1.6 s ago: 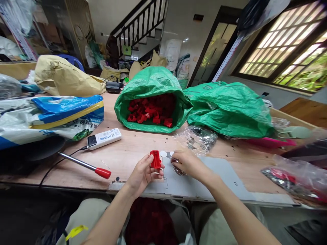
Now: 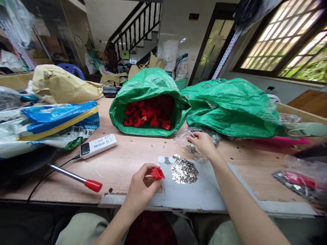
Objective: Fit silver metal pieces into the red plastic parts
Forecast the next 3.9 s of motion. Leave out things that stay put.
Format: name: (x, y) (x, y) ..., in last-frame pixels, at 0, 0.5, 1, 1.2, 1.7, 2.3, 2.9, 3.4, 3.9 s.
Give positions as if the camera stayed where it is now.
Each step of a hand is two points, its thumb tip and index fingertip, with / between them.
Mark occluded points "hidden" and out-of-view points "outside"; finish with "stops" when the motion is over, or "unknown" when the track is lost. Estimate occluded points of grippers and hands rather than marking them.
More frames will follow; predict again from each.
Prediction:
red plastic housing: (158, 174) (155, 173) (149, 176) (145, 174) (150, 179) (148, 177) (151, 180) (148, 177) (148, 178)
small yellow-handled screwdriver: (194, 135) (182, 151) (167, 158) (167, 159) (173, 165) (170, 167) (172, 168) (172, 169) (165, 174)
left hand: (162, 179)/(159, 170) (161, 177)/(156, 169) (157, 170)/(156, 177) (153, 168)/(153, 175) (159, 174)/(157, 181) (154, 169)/(154, 174) (159, 174)/(159, 181) (158, 172)/(156, 171) (156, 172)/(153, 176)
right hand: (188, 137)/(189, 141) (173, 150)/(175, 150) (159, 160)/(160, 158) (159, 161)/(160, 160) (163, 164)/(163, 163) (161, 166)/(161, 169) (162, 164)/(163, 171) (163, 165)/(162, 171) (163, 173)/(158, 173)

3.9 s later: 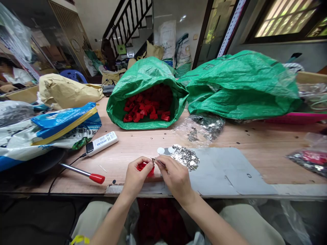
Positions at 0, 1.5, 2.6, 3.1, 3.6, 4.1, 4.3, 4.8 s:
red plastic housing: (146, 169) (154, 165) (156, 172) (153, 170) (163, 177) (161, 176) (160, 175) (158, 174)
small yellow-handled screwdriver: (161, 163) (169, 160) (167, 161) (165, 163) (184, 164) (178, 165) (182, 163) (171, 165)
small silver metal plate: hidden hidden hidden hidden hidden hidden (176, 166) (162, 171)
left hand: (153, 162)/(152, 166) (155, 166)/(156, 161) (160, 177)/(156, 168) (159, 178)/(149, 170) (164, 183)/(166, 173) (162, 180)/(163, 173) (161, 180)/(163, 172) (161, 178)/(158, 173)
right hand: (159, 163)/(154, 163) (159, 158)/(158, 156) (162, 168)/(167, 173) (159, 169)/(161, 175) (177, 165)/(177, 168) (176, 166)/(175, 168) (181, 166)/(182, 170) (163, 168)/(165, 172)

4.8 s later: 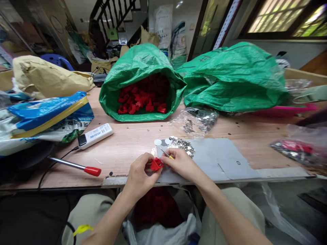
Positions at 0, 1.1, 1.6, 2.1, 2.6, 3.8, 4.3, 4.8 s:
red plastic housing: (156, 165) (160, 166) (161, 166) (160, 166) (161, 166) (147, 163) (145, 157) (143, 151)
small yellow-handled screwdriver: (169, 156) (174, 167) (172, 166) (171, 167) (169, 167) (169, 155) (156, 158) (158, 154)
left hand: (160, 168)/(157, 164) (161, 169)/(166, 161) (162, 169)/(166, 163) (162, 169)/(166, 163) (162, 169)/(167, 164) (151, 157)/(145, 159) (143, 150)/(146, 157) (145, 146)/(143, 153)
right hand: (161, 158)/(163, 162) (174, 167)/(176, 168) (172, 167)/(174, 169) (171, 167)/(174, 170) (170, 167)/(172, 169) (169, 157)/(163, 153) (155, 164)/(146, 153) (153, 156)/(148, 151)

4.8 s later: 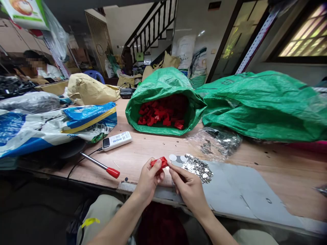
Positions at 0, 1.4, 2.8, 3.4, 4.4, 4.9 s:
red plastic housing: (179, 125) (171, 130) (173, 169) (173, 168) hidden hidden
small yellow-handled screwdriver: (174, 169) (177, 127) (190, 166) (185, 164) hidden hidden
left hand: (162, 159)/(159, 166) (157, 159)/(154, 152) (176, 173)/(177, 164) (174, 173)/(174, 163) (181, 173)/(181, 162) unknown
right hand: (169, 170)/(164, 164) (172, 131)/(173, 134) (179, 164)/(179, 162) (183, 164)/(180, 169) unknown

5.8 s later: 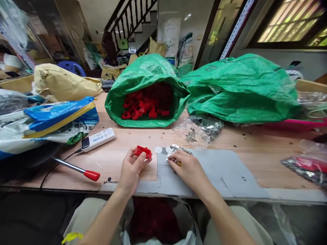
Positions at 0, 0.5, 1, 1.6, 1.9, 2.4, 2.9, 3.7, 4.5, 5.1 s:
red plastic housing: (144, 152) (147, 156) (151, 159) (153, 162) (157, 165) (159, 167) (160, 175) stops
small yellow-handled screwdriver: (176, 161) (172, 163) (172, 165) (170, 164) (176, 160) (176, 161) (177, 169) (171, 174) stops
small silver metal plate: hidden hidden hidden hidden (163, 164) (163, 166) (164, 175) stops
left hand: (145, 152)/(143, 150) (150, 159)/(144, 151) (156, 164)/(149, 155) (158, 166)/(152, 157) (161, 171)/(158, 161) (163, 173)/(162, 162) (166, 181)/(163, 172) stops
right hand: (172, 159)/(169, 161) (169, 164)/(168, 167) (168, 165)/(169, 168) (168, 166)/(167, 169) (165, 162)/(166, 164) (165, 164)/(170, 160) (175, 169)/(170, 169) (173, 175)/(171, 180) (174, 177)/(172, 182) (173, 175)/(174, 180)

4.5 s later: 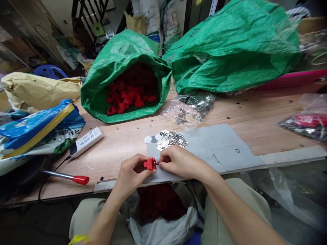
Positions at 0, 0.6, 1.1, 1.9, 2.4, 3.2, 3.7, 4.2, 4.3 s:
red plastic housing: (150, 164) (149, 164) (149, 165) (135, 155) (147, 165) (149, 165) (132, 158) (129, 162) (131, 162)
small yellow-handled screwdriver: (160, 163) (159, 162) (159, 164) (153, 154) (157, 164) (162, 165) (153, 157) (141, 161) (144, 161)
left hand: (154, 170)/(151, 163) (153, 170)/(151, 162) (154, 170)/(151, 162) (137, 156)/(134, 151) (151, 170)/(150, 162) (153, 170)/(151, 162) (132, 154)/(131, 156) (123, 151)/(134, 162) (125, 151)/(133, 162)
right hand: (163, 164)/(162, 169) (163, 162)/(163, 167) (163, 164)/(164, 169) (152, 155)/(151, 153) (156, 165)/(159, 168) (161, 165)/(163, 171) (151, 159)/(147, 152) (138, 162)/(132, 154) (140, 162)/(131, 156)

